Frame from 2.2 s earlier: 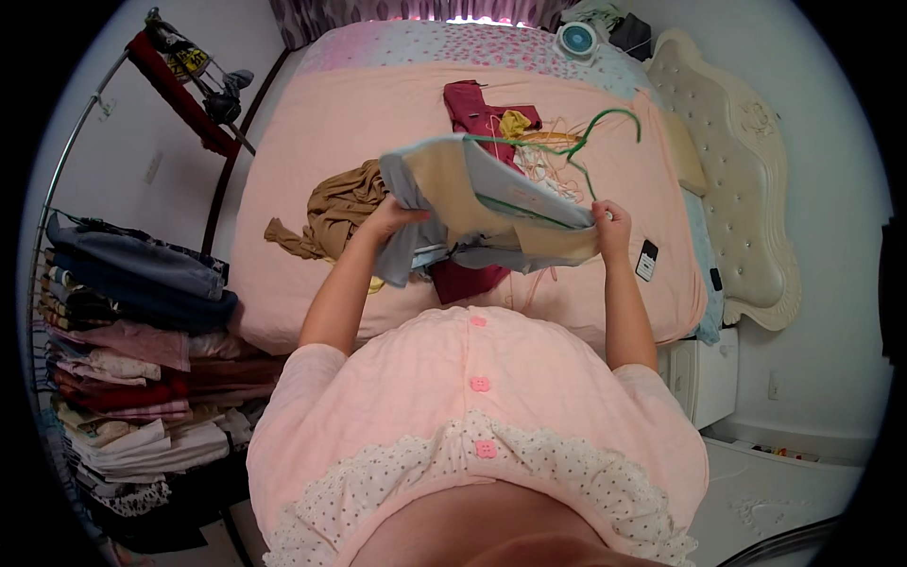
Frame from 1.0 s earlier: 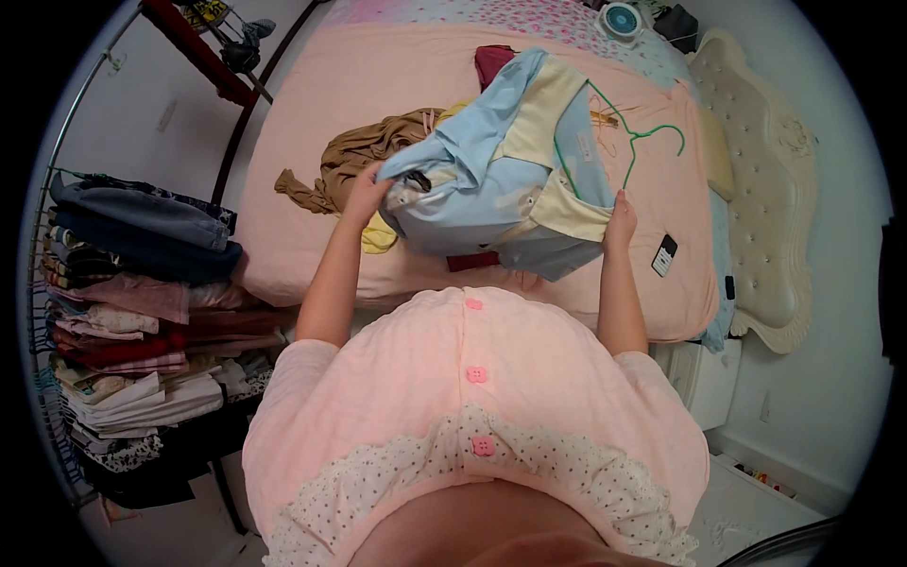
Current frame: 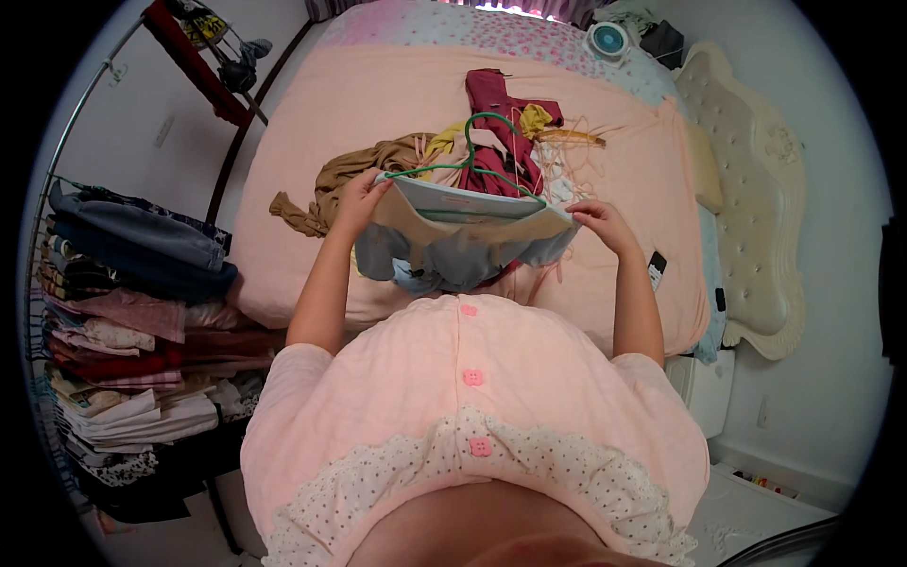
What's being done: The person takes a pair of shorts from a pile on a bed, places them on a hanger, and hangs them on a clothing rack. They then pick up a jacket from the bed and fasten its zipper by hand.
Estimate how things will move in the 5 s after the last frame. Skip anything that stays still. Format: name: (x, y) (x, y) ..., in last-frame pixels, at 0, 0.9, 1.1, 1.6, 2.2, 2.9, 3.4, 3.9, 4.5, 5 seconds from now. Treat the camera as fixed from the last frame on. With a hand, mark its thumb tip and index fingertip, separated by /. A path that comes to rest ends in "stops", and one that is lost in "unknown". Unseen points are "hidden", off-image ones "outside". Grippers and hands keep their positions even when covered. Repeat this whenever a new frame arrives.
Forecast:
light blue garment with cream collar: (461, 238) (470, 235) (466, 234) (467, 233) (470, 228) (458, 214) (437, 187) (397, 192) (322, 224) (211, 261)
green hanger: (471, 173) (481, 173) (479, 171) (489, 168) (508, 151) (508, 122) (522, 96) (518, 111) (400, 104) (252, 125)
left hand: (390, 182)/(388, 186) (398, 185)/(393, 187) (397, 183)/(391, 187) (396, 179)/(397, 174) (396, 165)/(393, 149) (372, 160)/(368, 141) (383, 231)/(383, 218) (298, 228)/(297, 213) (239, 272)/(233, 261) (165, 313)/(160, 304)
right hand: (574, 217)/(569, 216) (597, 193)/(598, 196) (585, 205)/(590, 197) (568, 207)/(577, 206) (580, 199)/(588, 210) (577, 176)/(582, 189) (564, 171)/(560, 186) (550, 179)/(542, 194) (459, 162)/(459, 177) (297, 168)/(303, 180)

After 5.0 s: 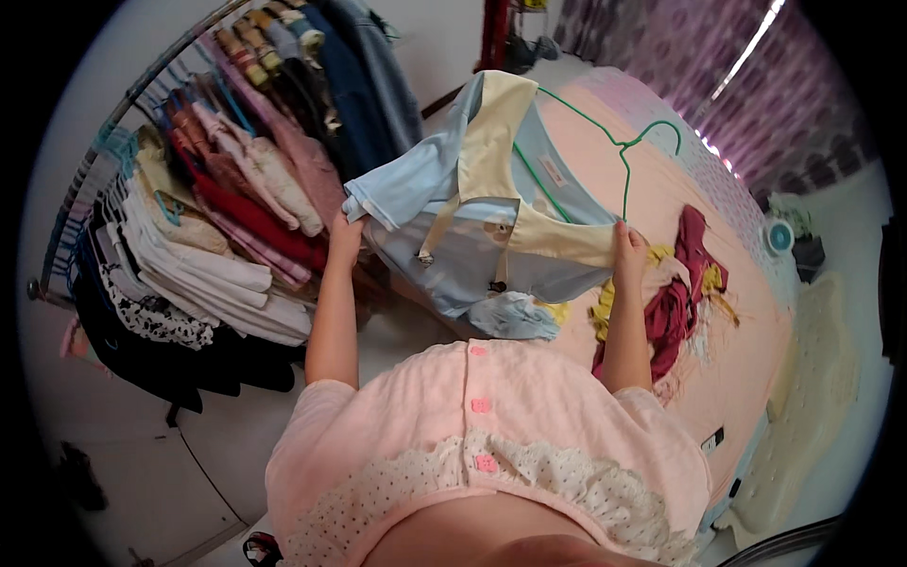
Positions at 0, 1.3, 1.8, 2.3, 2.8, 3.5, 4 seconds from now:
light blue garment with cream collar: (482, 220) (480, 158) (497, 165) (490, 124) (457, 150) (471, 132) (419, 57)
green hanger: (607, 150) (473, 55) (507, 80) (460, 43) (457, 74) (470, 34) outside
left hand: (367, 214)/(364, 200) (419, 129)/(419, 122) (460, 116)/(465, 106) (470, 101)/(472, 103) (488, 124)/(482, 119) (422, 80)/(423, 69) (375, 75)/(373, 49)
right hand: (622, 223)/(612, 232) (535, 96)/(540, 113) (580, 112)/(585, 129) (513, 123)/(518, 119) (485, 149)/(492, 150) (511, 91)/(515, 113) (446, 2)/(454, 22)

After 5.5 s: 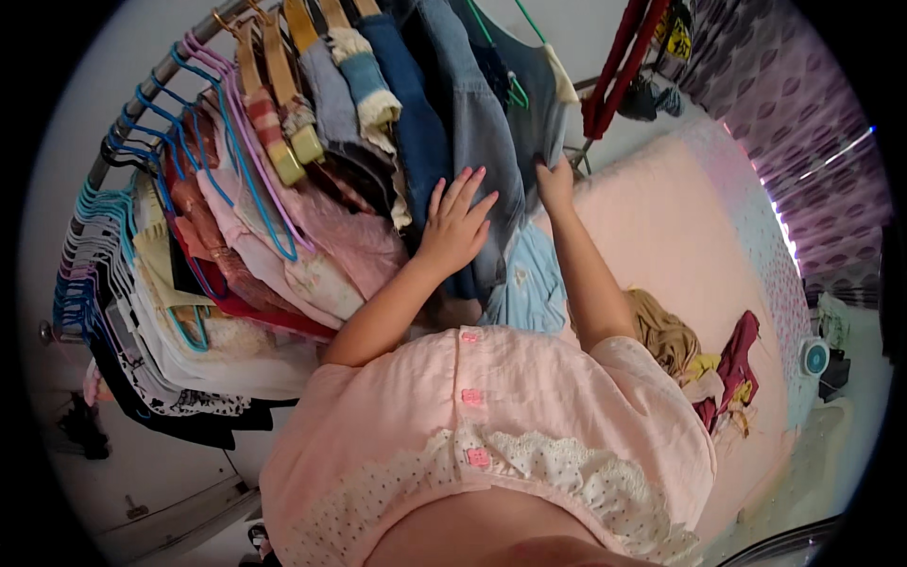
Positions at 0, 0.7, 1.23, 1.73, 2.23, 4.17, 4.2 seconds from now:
light blue garment with cream collar: (531, 156) (549, 219) (545, 220) (545, 205) (546, 135) (544, 160) (544, 160)
left hand: (484, 223)/(494, 198) (544, 290)/(535, 267) (547, 286)/(553, 283) (529, 270)/(530, 260) (539, 231)/(543, 228) (543, 373)/(554, 355) (544, 376)/(556, 358)
right hand: (539, 158)/(545, 150) (561, 265)/(560, 256) (539, 324)/(544, 292) (589, 274)/(586, 266) (576, 139)/(571, 129) (584, 408)/(596, 406) (584, 414)/(597, 412)

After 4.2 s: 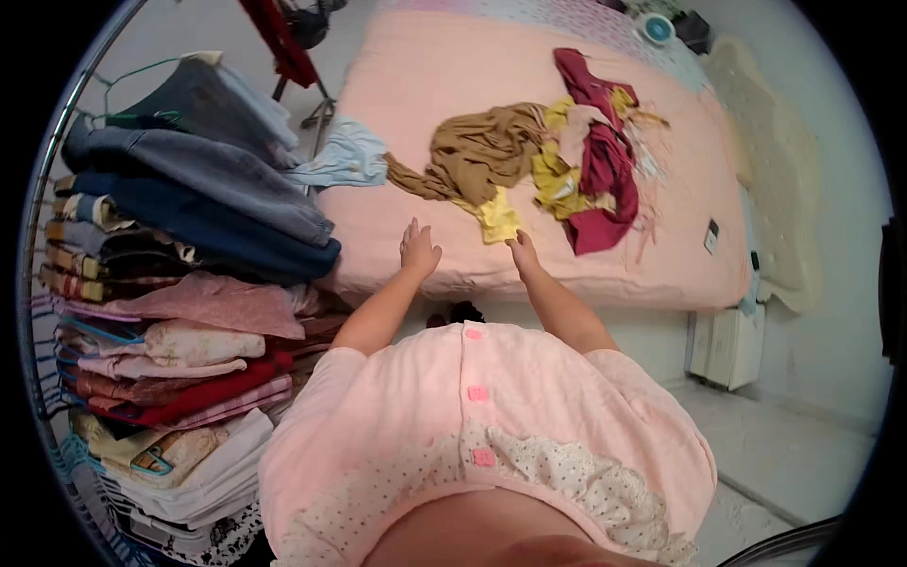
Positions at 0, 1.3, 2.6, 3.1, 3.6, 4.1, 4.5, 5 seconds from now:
maroon jacket: (605, 156) (605, 156) (604, 139) (610, 139) (616, 138) (611, 144) (601, 142) (627, 146)
left hand: (437, 249)/(429, 229) (527, 239)/(515, 217) (518, 186)/(506, 174) (546, 181)/(534, 170) (602, 149)/(589, 107) (594, 134)/(606, 124) (573, 119)/(577, 106) (619, 132)/(600, 89)
right hand: (505, 239)/(516, 229) (593, 239)/(602, 230) (602, 181)/(618, 166) (598, 172)/(601, 165) (598, 123)/(594, 115) (607, 139)/(616, 110) (608, 129)/(603, 116) (631, 126)/(634, 113)

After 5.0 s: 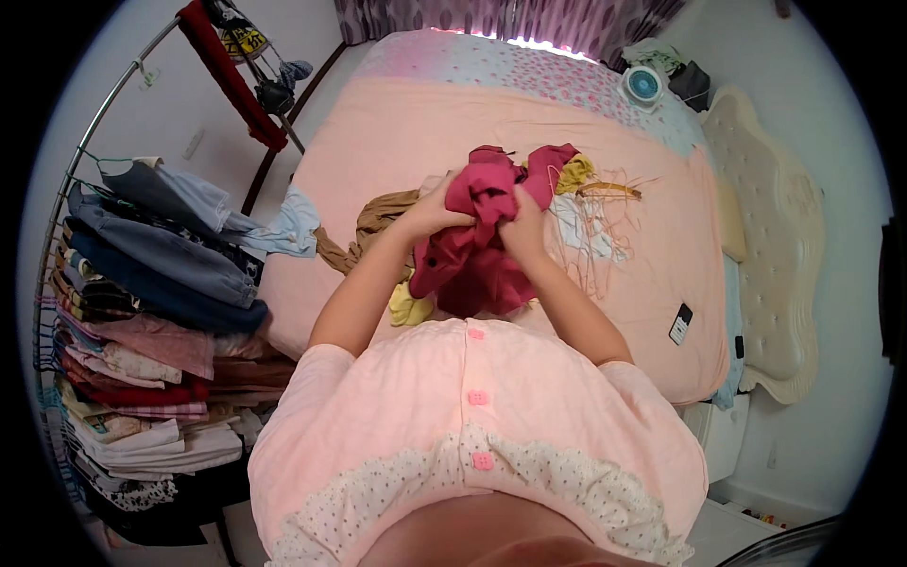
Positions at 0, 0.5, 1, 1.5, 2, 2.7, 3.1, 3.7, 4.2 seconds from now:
maroon jacket: (479, 238) (464, 240) (454, 236) (450, 236) (461, 255) (486, 259) (473, 261) (493, 254) (483, 263)
left hand: (472, 222)/(466, 169) (453, 213)/(460, 211) (406, 201)/(412, 187) (392, 193)/(393, 181) (448, 241)/(444, 237) (454, 216)/(456, 206) (467, 220)/(466, 210) (468, 233)/(468, 222) (496, 216)/(492, 208)
right hand: (498, 210)/(505, 193) (499, 245)/(493, 200) (509, 199)/(504, 188) (480, 260)/(469, 239) (475, 240)/(461, 202) (539, 218)/(532, 206) (508, 245)/(502, 236) (551, 213)/(548, 196) (504, 231)/(502, 207)

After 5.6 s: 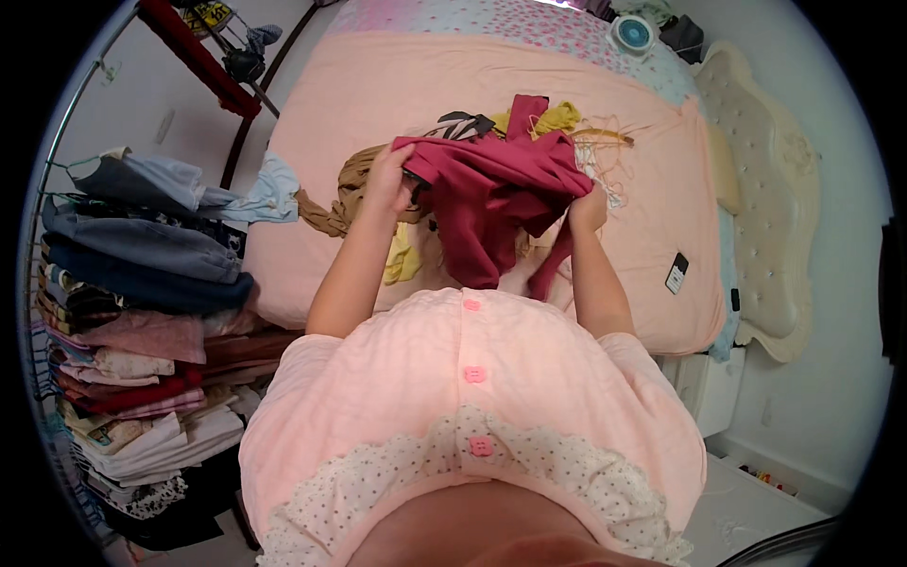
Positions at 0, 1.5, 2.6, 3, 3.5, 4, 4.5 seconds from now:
maroon jacket: (489, 191) (484, 181) (476, 186) (453, 187) (437, 184) (438, 183) (453, 183)
left hand: (409, 144)/(419, 137) (447, 172)/(405, 141) (440, 172)/(447, 168) (374, 179)/(385, 172) (350, 204)/(363, 202) (348, 198)/(343, 196) (388, 215)/(377, 195)
right hand: (583, 194)/(592, 183) (554, 173)/(547, 162) (520, 249)/(537, 215) (498, 221)/(503, 215) (485, 199)/(503, 174) (495, 206)/(505, 185) (522, 197)/(522, 196)

